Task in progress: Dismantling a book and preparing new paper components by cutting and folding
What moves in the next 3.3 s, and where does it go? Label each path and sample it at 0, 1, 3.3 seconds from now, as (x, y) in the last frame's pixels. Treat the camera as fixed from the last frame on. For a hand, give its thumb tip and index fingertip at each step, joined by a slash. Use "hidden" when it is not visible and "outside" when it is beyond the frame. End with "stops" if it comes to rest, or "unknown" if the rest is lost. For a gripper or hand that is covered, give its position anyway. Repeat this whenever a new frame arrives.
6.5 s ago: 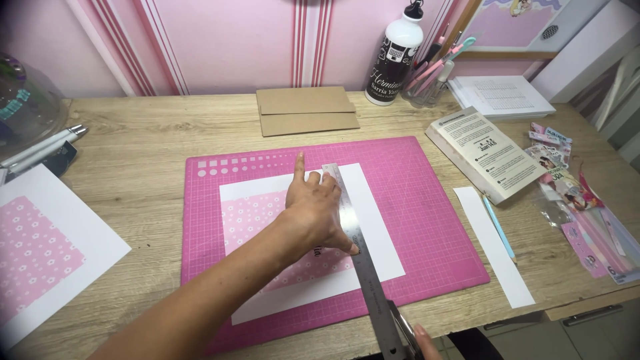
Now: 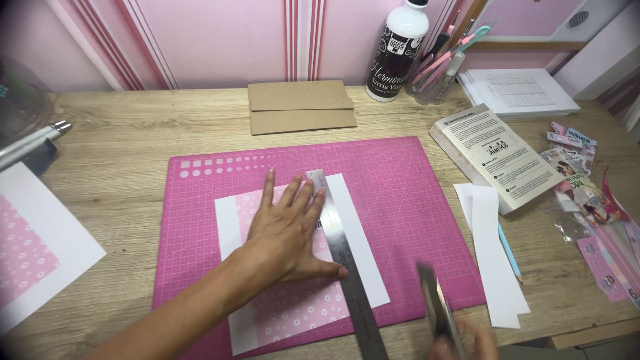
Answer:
pink floral "Santa Biblia" sheet: (290, 265) (285, 262) (298, 252)
steel ruler: (346, 268) (349, 279) (391, 234)
metal utility knife: (440, 312) (333, 206) (451, 293)
white paper offcut strip: (231, 275) (233, 248) (239, 277)
left hand: (349, 276)/(325, 191) (343, 268)/(322, 191) (274, 199)/(255, 192)
right hand: (443, 314)/(458, 296) (337, 236)/(332, 203) (418, 317)/(438, 301)

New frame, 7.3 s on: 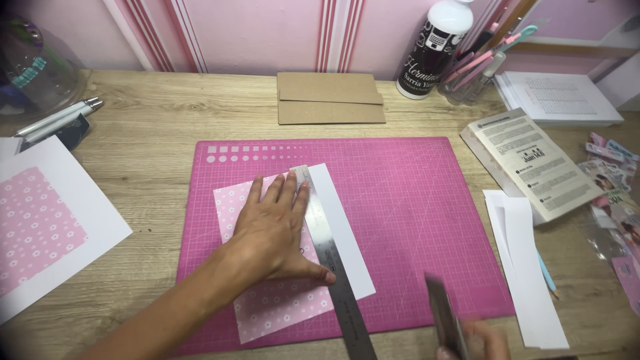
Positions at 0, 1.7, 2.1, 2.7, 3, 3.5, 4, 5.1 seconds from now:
pink floral "Santa Biblia" sheet: (278, 255) (273, 255) (275, 257) (275, 257) (275, 257) (275, 257) (284, 249) (322, 268)
steel ruler: (332, 265) (331, 279) (327, 257) (327, 257) (327, 257) (327, 257) (432, 243) (471, 257)
metal utility knife: hidden (399, 338) (489, 319) (610, 293) (610, 295) (610, 298) stops
white paper offcut strip: (342, 230) (342, 230) (342, 230) (365, 249) (528, 268) (539, 285) stops
left hand: (338, 285)/(307, 186) (332, 276)/(306, 183) (334, 200)/(329, 160) (358, 192)/(358, 188) (518, 222)/(520, 205) (322, 187)/(317, 150) (262, 202)/(248, 179) (248, 317)/(249, 288)

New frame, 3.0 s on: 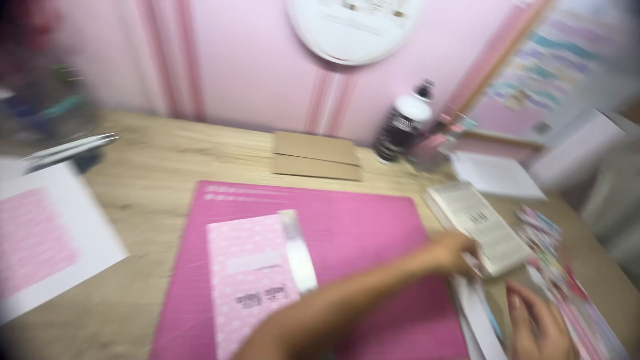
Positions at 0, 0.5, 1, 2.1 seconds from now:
pink floral "Santa Biblia" sheet: (255, 285) (255, 285) (265, 281) (298, 303)
steel ruler: (304, 275) (304, 275) (397, 284) (432, 303)
white paper offcut strip: (474, 305) (466, 291) stops
left hand: (469, 271)/(471, 257) (305, 226)/(303, 194) (249, 236)/(238, 214) (222, 347)/(227, 318)
right hand: (504, 299)/(503, 286) (392, 316)/(397, 293) outside/(380, 341) (463, 207)/(477, 217)

